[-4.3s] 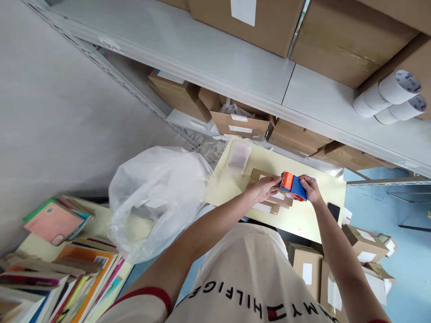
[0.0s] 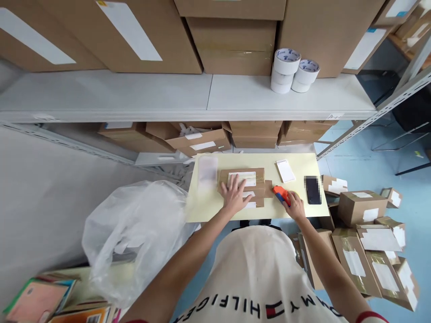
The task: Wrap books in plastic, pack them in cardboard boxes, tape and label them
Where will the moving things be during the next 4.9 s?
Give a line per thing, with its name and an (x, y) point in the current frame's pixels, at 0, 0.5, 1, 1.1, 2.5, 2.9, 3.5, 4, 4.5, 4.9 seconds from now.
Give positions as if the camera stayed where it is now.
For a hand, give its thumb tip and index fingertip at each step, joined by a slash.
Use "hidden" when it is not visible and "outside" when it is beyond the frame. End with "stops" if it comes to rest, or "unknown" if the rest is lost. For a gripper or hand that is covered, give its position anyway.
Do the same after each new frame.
small cardboard box: (242, 187) (242, 186) (241, 182) (242, 186) (239, 196) (240, 198) (242, 202) (245, 199) (246, 191) (245, 186)
left hand: (250, 195)/(245, 180) (230, 192)/(225, 191) (210, 186)/(216, 186) (206, 184)/(216, 185) (233, 190)/(227, 187) (214, 190)/(213, 184) (224, 217)/(223, 194) (234, 218)/(221, 188) (236, 212)/(221, 186) (236, 207)/(220, 184)
right hand: (286, 200)/(287, 192) (294, 190)/(295, 187) (267, 180)/(263, 177) (266, 181)/(261, 180) (265, 197)/(269, 183) (260, 203)/(263, 194) (249, 228)/(268, 193) (258, 211)/(264, 187) (257, 185)/(261, 169) (258, 183)/(264, 164)

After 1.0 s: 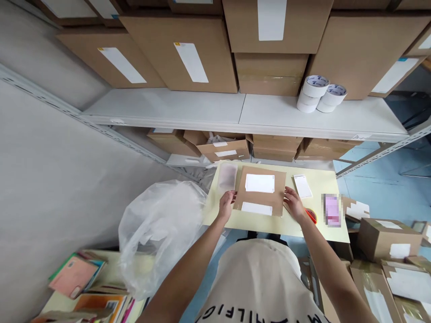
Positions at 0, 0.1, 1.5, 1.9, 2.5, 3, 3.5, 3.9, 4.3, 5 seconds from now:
small cardboard box: (260, 191) (260, 196) (256, 204) (258, 207) (259, 212) (263, 209) (264, 201) (264, 196) (266, 199) (265, 200)
left hand: (232, 191)/(237, 192) (229, 189)/(236, 191) (251, 198)/(245, 194) (235, 196)/(234, 189) (242, 224)/(242, 200) (250, 226)/(240, 195) (253, 221)/(240, 192) (252, 216)/(240, 190) (242, 211)/(238, 193) unknown
right hand: (286, 193)/(281, 189) (285, 194)/(279, 192) (282, 210)/(287, 196) (278, 215)/(281, 206) (264, 240)/(285, 206) (274, 223)/(282, 199) (275, 196)/(279, 181) (276, 194)/(283, 176) (245, 220)/(239, 197) (245, 219)/(239, 200)

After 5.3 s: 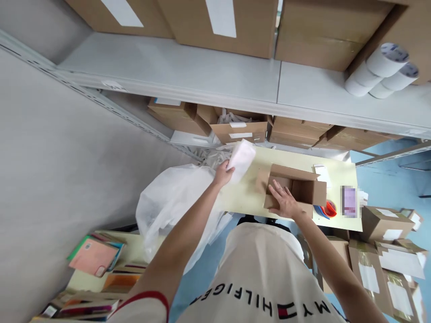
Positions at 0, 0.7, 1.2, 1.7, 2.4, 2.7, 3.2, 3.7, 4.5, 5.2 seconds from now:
orange and blue tape dispenser: (326, 209) (326, 209) (326, 209) (326, 209) (326, 209) (326, 209) (326, 209) (322, 203) (312, 189) (320, 190)
plastic-wrapped book: (241, 160) (303, 189) (305, 196) (308, 195) (308, 195) (308, 195) hidden hidden hidden hidden
left hand: (235, 168)/(235, 164) (283, 183)/(287, 179) (284, 193)/(287, 184) (253, 185)/(257, 179) (270, 188)/(267, 185) (268, 187)/(261, 178) (280, 193)/(286, 181) (282, 198)/(287, 181) (291, 187)/(290, 181) (277, 178)/(270, 177)
right hand: (272, 208)/(270, 185) (302, 201)/(318, 185) (301, 202)/(314, 185) (321, 198)/(320, 184) (309, 195)/(305, 188) (307, 188)/(312, 171) (308, 194)/(306, 182) unknown

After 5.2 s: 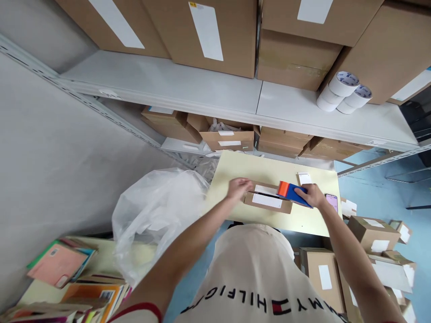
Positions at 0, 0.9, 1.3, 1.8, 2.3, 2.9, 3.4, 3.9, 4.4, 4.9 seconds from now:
orange and blue tape dispenser: (294, 194) (300, 192) (288, 193) (284, 198) (283, 199) (300, 203) (298, 205) (308, 206) (302, 208) (302, 211)
left hand: (256, 183)/(250, 183) (249, 192)/(239, 177) (249, 193)/(237, 178) (232, 183)/(228, 184) (248, 190)/(242, 186) (252, 207)/(260, 183) (282, 218)/(291, 200) (284, 212)/(285, 205) (248, 186)/(241, 179) (240, 185)/(242, 186)
right hand: (293, 188)/(303, 197) (298, 185)/(308, 194) (291, 185)/(298, 196) (284, 193)/(295, 202) (284, 193)/(295, 203) (299, 198)/(309, 207) (298, 202)/(304, 207) (291, 202)/(293, 204) (301, 216)/(300, 209) (278, 201)/(279, 193)

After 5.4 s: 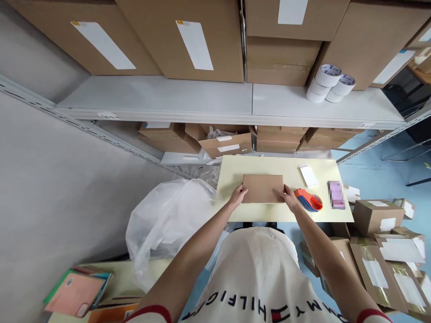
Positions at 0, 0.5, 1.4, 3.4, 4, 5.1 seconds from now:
small cardboard box: (263, 188) (263, 186) (287, 184) (268, 185) (268, 192) (267, 180)
orange and blue tape dispenser: (308, 200) (307, 200) (307, 207) (283, 185) (284, 229) (283, 187)
left hand: (249, 188)/(249, 184) (256, 193)/(254, 182) (308, 192)/(302, 194) (275, 176)/(273, 172) (272, 176)/(268, 167) (267, 179)/(259, 163)
right hand: (278, 188)/(278, 184) (300, 203)/(306, 198) (316, 209)/(308, 213) (285, 186)/(283, 177) (290, 238)/(287, 217) (284, 193)/(286, 182)

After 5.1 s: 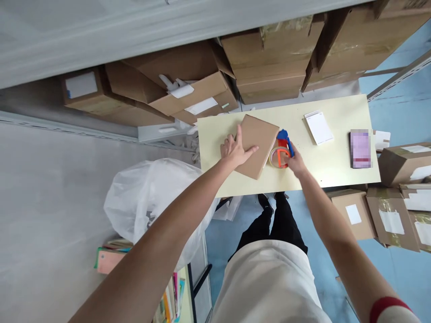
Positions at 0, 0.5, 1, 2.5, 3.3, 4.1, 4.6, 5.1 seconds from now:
orange and blue tape dispenser: (282, 150) (279, 179) (285, 150) (275, 185) (273, 210) outside outside outside
left hand: (256, 145)/(243, 122) (265, 141)/(258, 114) (252, 149)/(233, 124) (263, 147)/(249, 125) (272, 261)/(260, 216) unknown
right hand: (282, 160)/(286, 143) (281, 185)/(281, 165) (286, 158)/(284, 144) (278, 196)/(270, 180) (272, 239)/(262, 236) outside (303, 101)/(304, 77) (275, 169)/(278, 151)

